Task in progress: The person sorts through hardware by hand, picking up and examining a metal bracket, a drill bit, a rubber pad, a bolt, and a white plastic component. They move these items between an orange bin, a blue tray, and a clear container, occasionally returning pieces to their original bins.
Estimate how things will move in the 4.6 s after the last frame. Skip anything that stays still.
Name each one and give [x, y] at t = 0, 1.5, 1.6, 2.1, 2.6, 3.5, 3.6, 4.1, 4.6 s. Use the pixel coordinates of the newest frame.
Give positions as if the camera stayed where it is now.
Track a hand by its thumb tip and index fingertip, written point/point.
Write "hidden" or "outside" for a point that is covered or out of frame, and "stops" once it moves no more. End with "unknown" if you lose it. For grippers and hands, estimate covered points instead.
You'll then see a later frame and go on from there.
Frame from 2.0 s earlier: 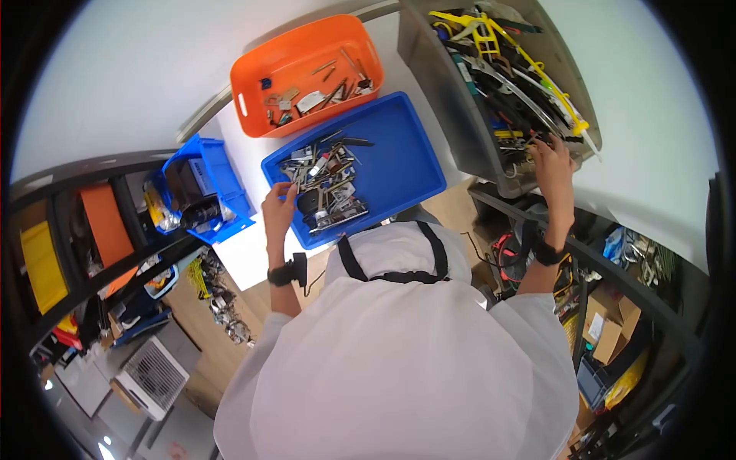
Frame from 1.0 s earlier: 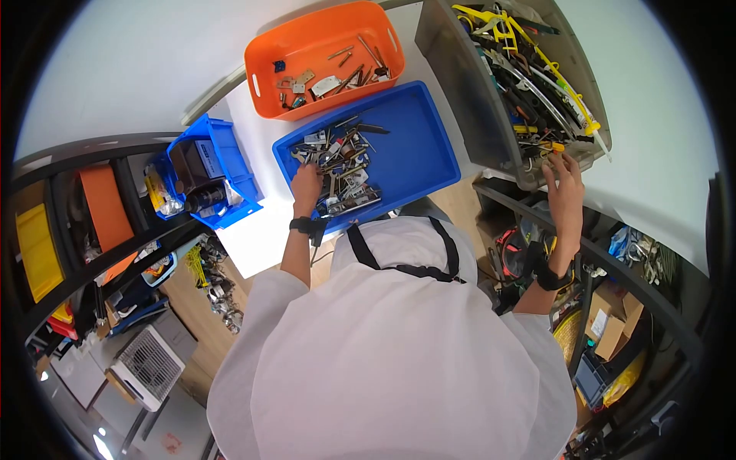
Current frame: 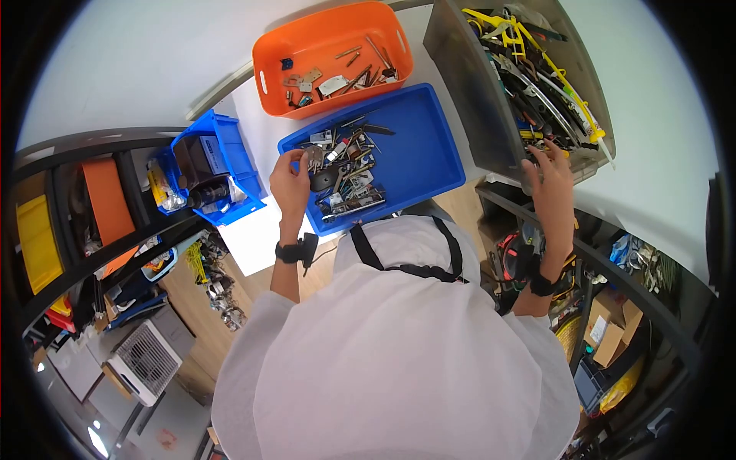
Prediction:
slim metal tool: hidden hidden hidden hidden hidden hidden hidden [362, 149] [329, 182]
small metal bracket: [313, 156] [387, 73] [387, 75] [367, 67] stops
left hand: [304, 156]/[301, 152] [302, 215]/[298, 208] [301, 217]/[297, 209] [299, 209]/[295, 203] [299, 206]/[294, 202] [281, 225]/[277, 221] [283, 223]/[279, 219] [303, 189]/[311, 182] [310, 201]/[319, 198]
right hand: [529, 161]/[536, 148] [392, 73]/[408, 65] [394, 75]/[408, 66] [418, 82]/[422, 69] [395, 143]/[399, 136] [393, 125]/[391, 119] [400, 124]/[398, 117] [371, 151]/[374, 139] [359, 174]/[358, 160]

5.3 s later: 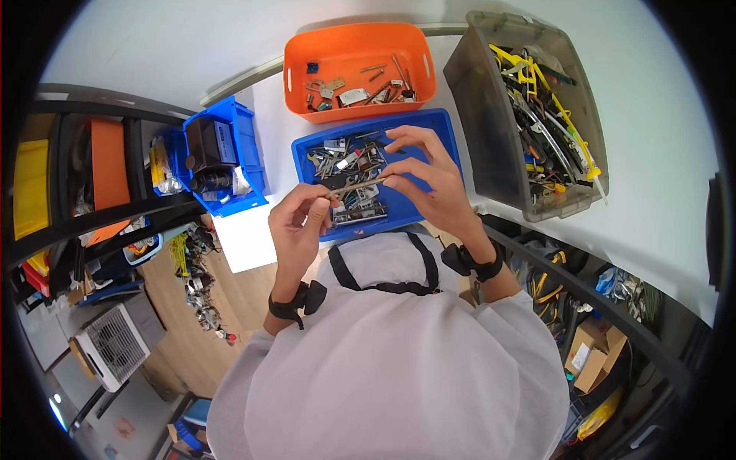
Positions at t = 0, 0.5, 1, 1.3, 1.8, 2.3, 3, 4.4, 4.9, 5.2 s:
round metal cap: hidden hidden hidden hidden hidden hidden hidden [370, 165] [375, 190] [399, 200]
slim metal tool: [358, 186] [361, 197] [537, 157] hidden hidden hidden hidden hidden hidden hidden
left hand: [326, 198]/[330, 194] [328, 203]/[332, 202] [343, 193]/[340, 181] [351, 184]/[346, 167] [381, 181]/[377, 165] [390, 186]/[383, 171] [286, 211]/[280, 207] [283, 228]/[278, 221] [382, 210]/[376, 177] [403, 217]/[402, 184]
right hand: [386, 184]/[388, 173] [389, 185]/[392, 177] [550, 174]/[553, 173] [572, 200]/[574, 204] [585, 182]/[586, 183] [582, 184]/[584, 178] [464, 145]/[469, 134] [375, 169]/[377, 157] [383, 186]/[365, 189] [396, 197]/[371, 200]

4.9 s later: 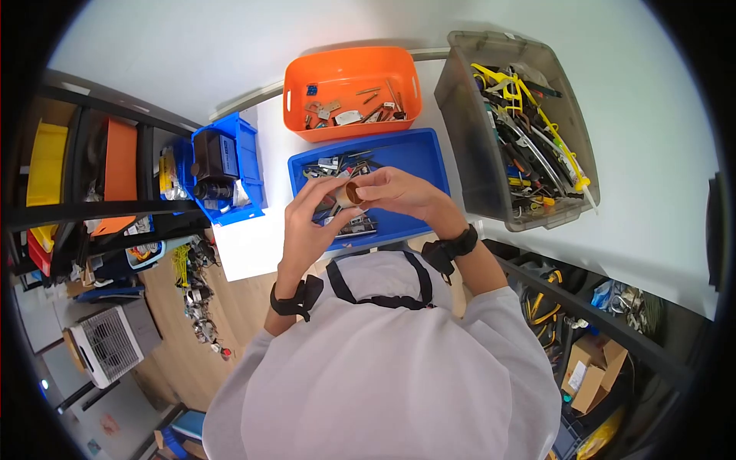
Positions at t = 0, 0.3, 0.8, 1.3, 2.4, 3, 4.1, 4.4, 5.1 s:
round metal cap: [348, 193] [367, 200] [367, 197] [355, 190] [407, 114] hidden hidden hidden hidden
left hand: [354, 211]/[347, 179] [372, 216]/[367, 182] [366, 209]/[361, 172] [361, 206]/[334, 173] [296, 239]/[279, 219] [278, 246]/[265, 235] [272, 270]/[258, 261] [269, 274]/[255, 265] [272, 261]/[261, 252]
right hand: [356, 190]/[343, 194] [365, 197]/[344, 202] [376, 189]/[356, 195] [367, 182]/[346, 199] [402, 114]/[413, 111] [362, 158]/[362, 146] [335, 168]/[340, 162] [331, 165]/[343, 164] [343, 177]/[348, 173]

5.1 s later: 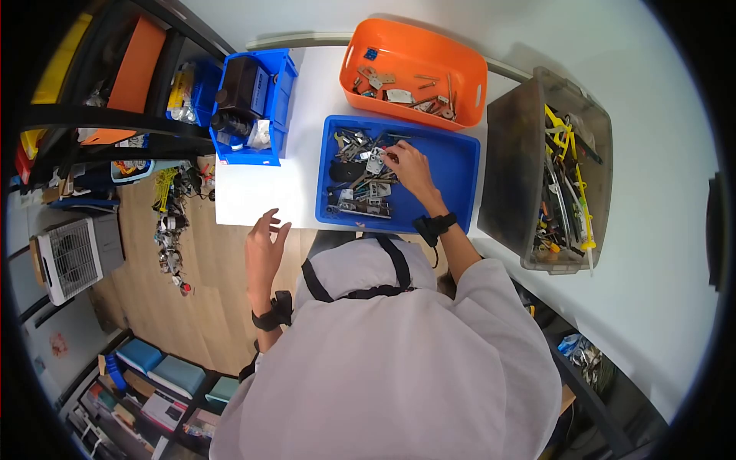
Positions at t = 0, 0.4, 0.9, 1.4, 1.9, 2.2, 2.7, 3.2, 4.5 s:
white plastic component: [375, 162] [375, 180] [351, 195] [342, 210] [348, 223] [347, 191] [353, 188] [451, 111] [432, 106]
left hand: [288, 225]/[276, 211] [317, 215]/[309, 194] [348, 210]/[341, 179] [358, 224]/[339, 191] [359, 237]/[350, 209] [331, 194]/[355, 194] [329, 181]/[358, 191] [326, 175]/[357, 186] [349, 184]/[340, 181]
right hand: [383, 157]/[388, 154] [381, 178]/[385, 169] [365, 194]/[366, 182] [368, 223]/[374, 195] [370, 237]/[374, 194] [367, 209]/[377, 172] [369, 209]/[373, 165] [449, 111]/[464, 110] [460, 188]/[470, 187]

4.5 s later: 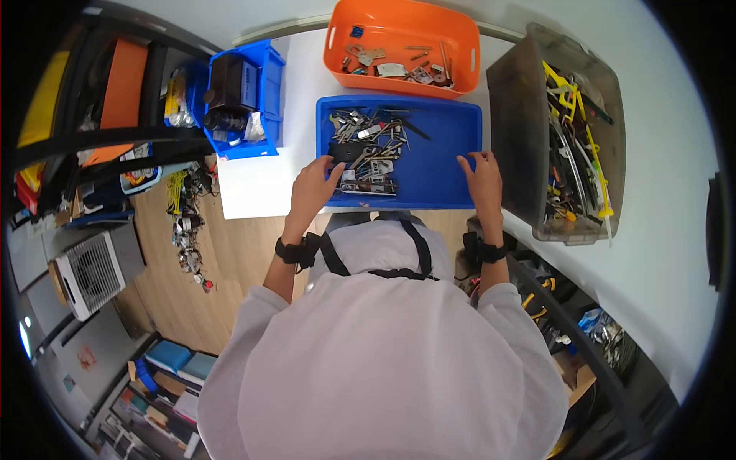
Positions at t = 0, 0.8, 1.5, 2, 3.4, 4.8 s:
long drill bit: hidden hidden [372, 163] [391, 161] [394, 132] [464, 60]
left hand: [343, 165]/[336, 163] [349, 180]/[350, 179] [359, 182]/[363, 175] [379, 210]/[387, 207] [390, 185]/[391, 176] [307, 195]/[303, 187]
right hand: [462, 158]/[472, 156] [476, 198]/[483, 197] [478, 156]/[448, 162] [444, 165]/[412, 159] [402, 162]/[388, 152] [463, 71]/[481, 59]

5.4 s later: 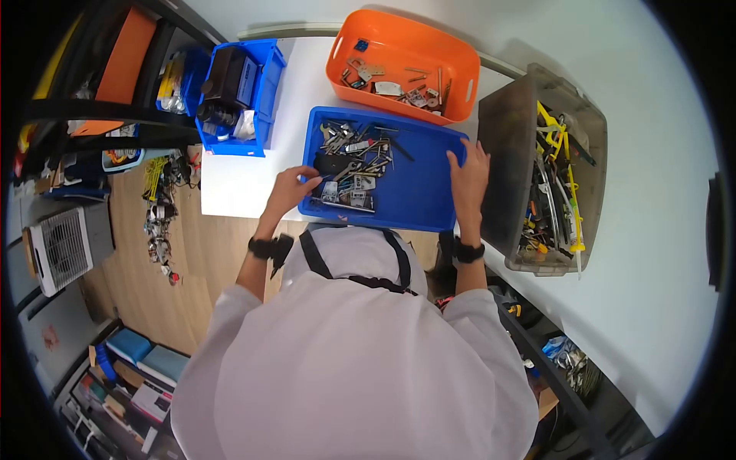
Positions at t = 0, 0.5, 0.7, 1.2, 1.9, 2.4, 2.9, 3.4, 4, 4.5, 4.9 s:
black oval rubber pad: [331, 163] [331, 163] [331, 163] [339, 165] [350, 162] [385, 193] [397, 198] [412, 196] [411, 213] [409, 79] hidden
left hand: [322, 182]/[316, 176] [320, 167]/[322, 153] [321, 162]/[322, 151] [322, 162]/[323, 159] [321, 171]/[328, 163] [330, 194]/[335, 195] [346, 202]/[352, 202] [350, 183]/[363, 173] [362, 184]/[367, 184] [271, 192]/[264, 185] [255, 207]/[252, 205]
right hand: [449, 155]/[463, 141] [453, 223]/[462, 215] [455, 229]/[464, 221] [453, 227]/[463, 219] [448, 218]/[460, 207] [384, 229]/[403, 169] [382, 227]/[396, 180] [394, 224]/[406, 189] [419, 202]/[379, 215] [404, 99]/[425, 85] [389, 100]/[410, 92]

